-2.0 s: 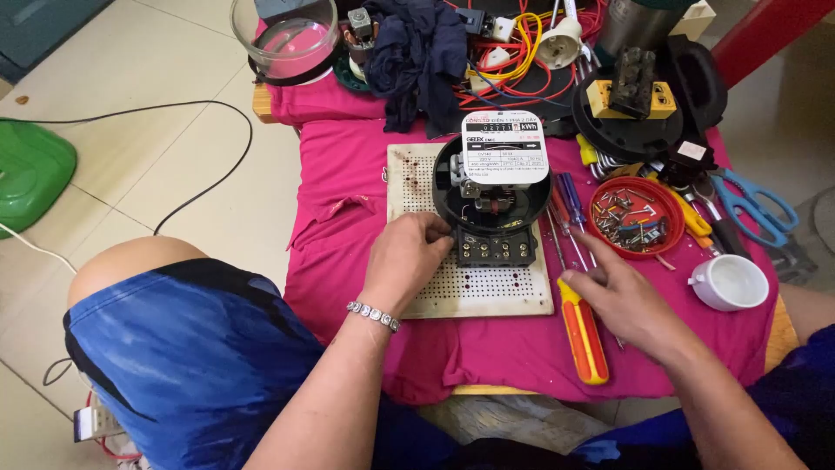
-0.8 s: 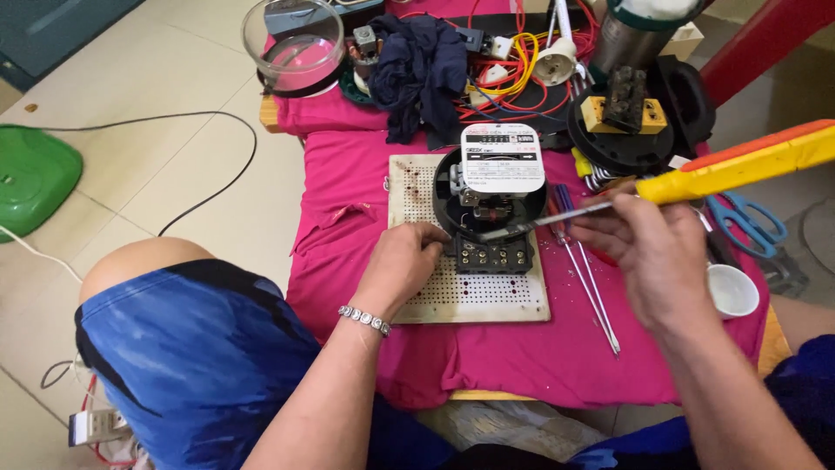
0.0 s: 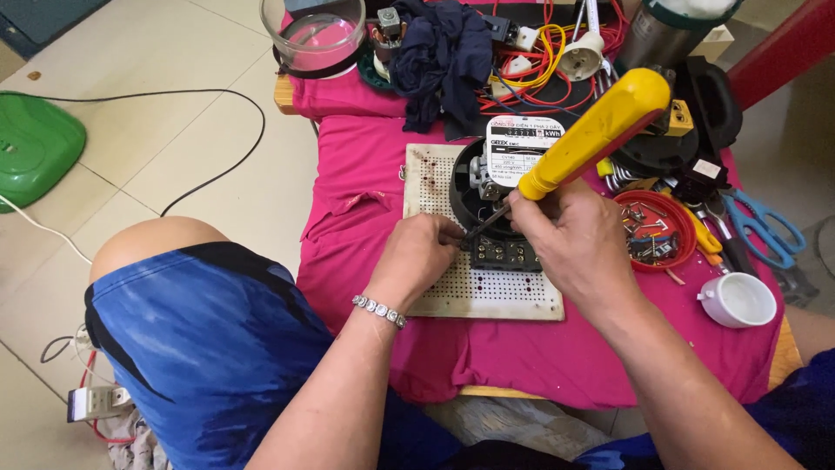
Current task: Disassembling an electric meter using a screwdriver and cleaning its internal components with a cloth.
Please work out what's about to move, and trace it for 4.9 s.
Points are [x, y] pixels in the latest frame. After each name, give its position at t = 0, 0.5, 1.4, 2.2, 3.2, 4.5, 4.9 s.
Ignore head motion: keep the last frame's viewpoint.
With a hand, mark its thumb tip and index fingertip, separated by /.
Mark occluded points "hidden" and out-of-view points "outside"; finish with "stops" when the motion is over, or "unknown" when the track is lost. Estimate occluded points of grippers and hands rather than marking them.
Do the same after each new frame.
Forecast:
yellow and red screwdriver: [558, 164] [545, 152] [537, 158] [550, 139] [505, 142] [493, 135] [498, 148]
right hand: [513, 202]/[521, 207] [511, 190]/[521, 196] [499, 198]/[525, 184] [555, 104]/[607, 53] [508, 39]/[492, 102] [530, 39]/[528, 32] [465, 91]/[475, 37]

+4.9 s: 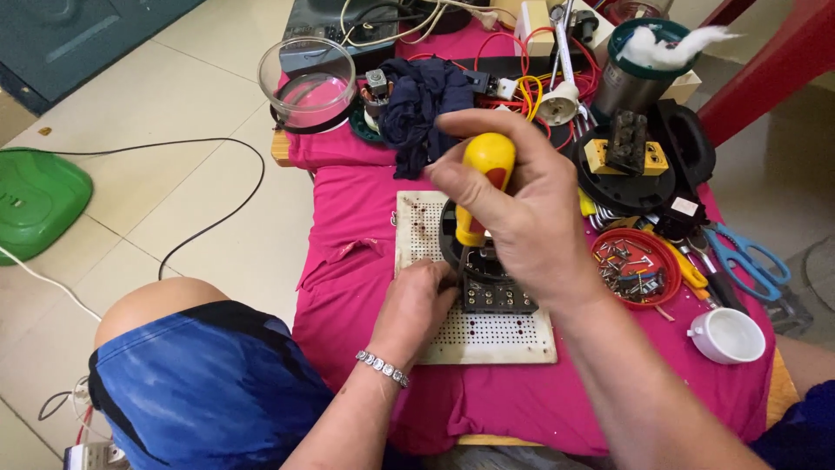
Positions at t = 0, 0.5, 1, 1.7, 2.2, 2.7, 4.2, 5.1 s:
yellow and red screwdriver: [472, 225] [498, 204] [467, 235] [472, 242] [483, 218] [484, 239] [457, 191] [464, 193]
right hand: [438, 176]/[445, 126] [514, 134]/[539, 109] [431, 204]/[433, 177] [433, 199]/[426, 181] [460, 184]/[496, 136] [451, 185]/[453, 156] [425, 201]/[478, 133] [454, 223]/[461, 156]

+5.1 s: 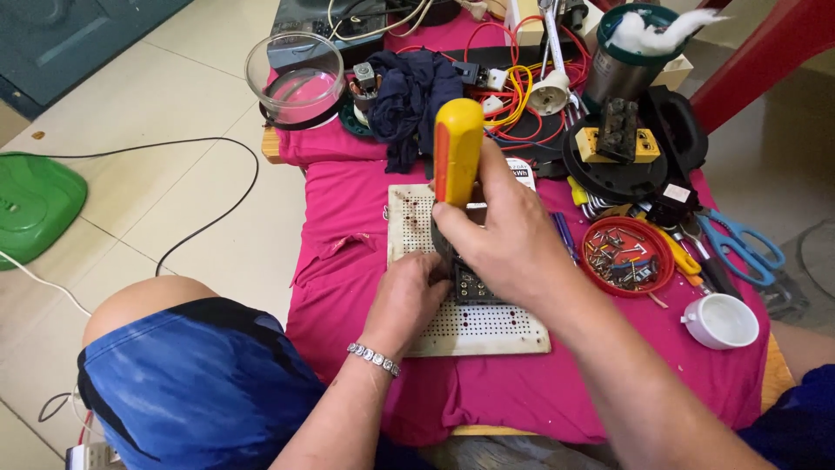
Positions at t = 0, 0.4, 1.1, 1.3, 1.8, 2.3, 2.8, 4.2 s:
right hand: [444, 213]/[450, 145] [438, 205]/[465, 160] [463, 207]/[462, 126] [422, 193]/[461, 149] [425, 219]/[427, 169] [454, 224]/[431, 155] [445, 194]/[469, 128] [421, 209]/[447, 148]

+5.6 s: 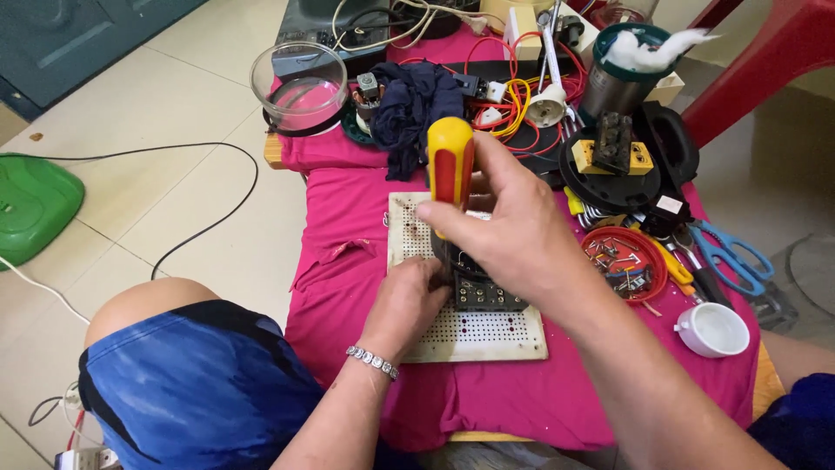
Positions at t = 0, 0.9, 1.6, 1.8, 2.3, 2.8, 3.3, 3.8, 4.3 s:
yellow and red screwdriver: [449, 189] [424, 204] [407, 209] [405, 207] [425, 219] [605, 190] [727, 261] [560, 239] [575, 245]
electric meter on white perforated board: [472, 269] [472, 269] [472, 269] [472, 269] [472, 269] [472, 269] [472, 269] [512, 283] [509, 265]
left hand: [440, 296]/[440, 285] [437, 296]/[448, 276] [443, 292]/[446, 271] [445, 285]/[445, 283] [441, 295]/[447, 276] [442, 295]/[442, 289] [418, 296]/[396, 298] [427, 302]/[396, 306] [422, 268]/[407, 256]
right hand: [428, 216]/[438, 157] [406, 236]/[426, 182] [398, 253]/[409, 165] [403, 236]/[411, 173] [424, 250]/[417, 211] [584, 204]/[595, 162] [733, 242]/[734, 221] [547, 259]/[567, 236] [542, 254]/[550, 240]

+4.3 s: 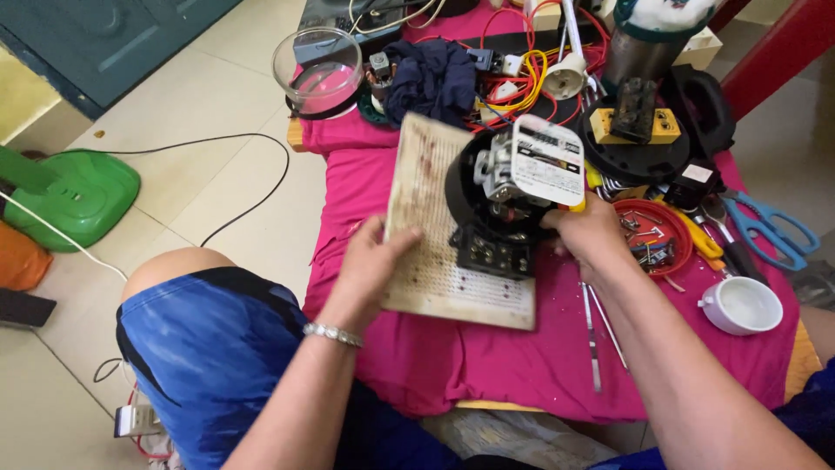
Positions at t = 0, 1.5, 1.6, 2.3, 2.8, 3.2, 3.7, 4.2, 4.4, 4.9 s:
yellow and red screwdriver: [579, 209] [529, 258] [531, 258] [543, 279] [596, 258] [591, 258] [522, 333] [534, 301] [519, 293] [507, 293]
electric meter on white perforated board: [484, 209] [448, 166] [448, 165] [444, 158] [438, 160] [440, 165] [445, 170] [440, 167] stops
left hand: [420, 231]/[409, 224] [393, 147]/[378, 134] [366, 139]/[360, 138] [377, 176]/[361, 169] [366, 182]/[353, 178] [365, 187]/[358, 184] [390, 191]/[356, 190] stops
right hand: [546, 219]/[555, 207] [518, 226]/[494, 234] [519, 226]/[495, 233] [530, 250]/[520, 253] [592, 211]/[570, 234] [609, 253]/[577, 243] [535, 317]/[517, 327] [544, 341]/[536, 287] [525, 325]/[517, 281] [535, 297]/[495, 311]

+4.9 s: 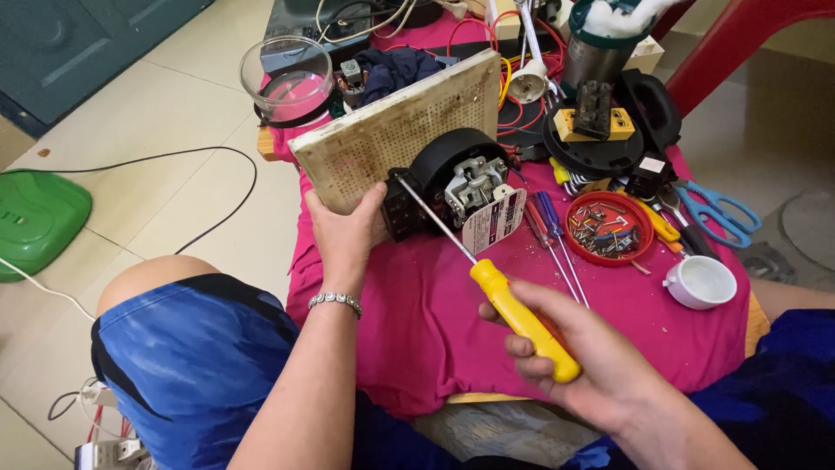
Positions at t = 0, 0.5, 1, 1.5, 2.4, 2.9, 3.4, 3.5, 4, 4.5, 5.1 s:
yellow and red screwdriver: [497, 287] [494, 286] [489, 291] [498, 274] [499, 285] [427, 201] [393, 155] [394, 152] stops
electric meter on white perforated board: [431, 162] [432, 160] [432, 159] [427, 156] [428, 159] [428, 152] [443, 146] [443, 145] [438, 140] stops
left hand: [380, 189]/[338, 189] [380, 189]/[336, 191] [393, 204]/[333, 190] [390, 198]/[332, 186] [390, 199]/[331, 188] [392, 198]/[332, 192] stops
right hand: [524, 290]/[486, 306] [496, 314]/[497, 273] [501, 315]/[490, 277] [502, 322]/[506, 265] [507, 329]/[508, 264] [431, 236]/[439, 211] [394, 184]/[411, 153] [394, 181]/[412, 150] [396, 174]/[409, 146] [390, 174]/[403, 147] [398, 176]/[407, 149]

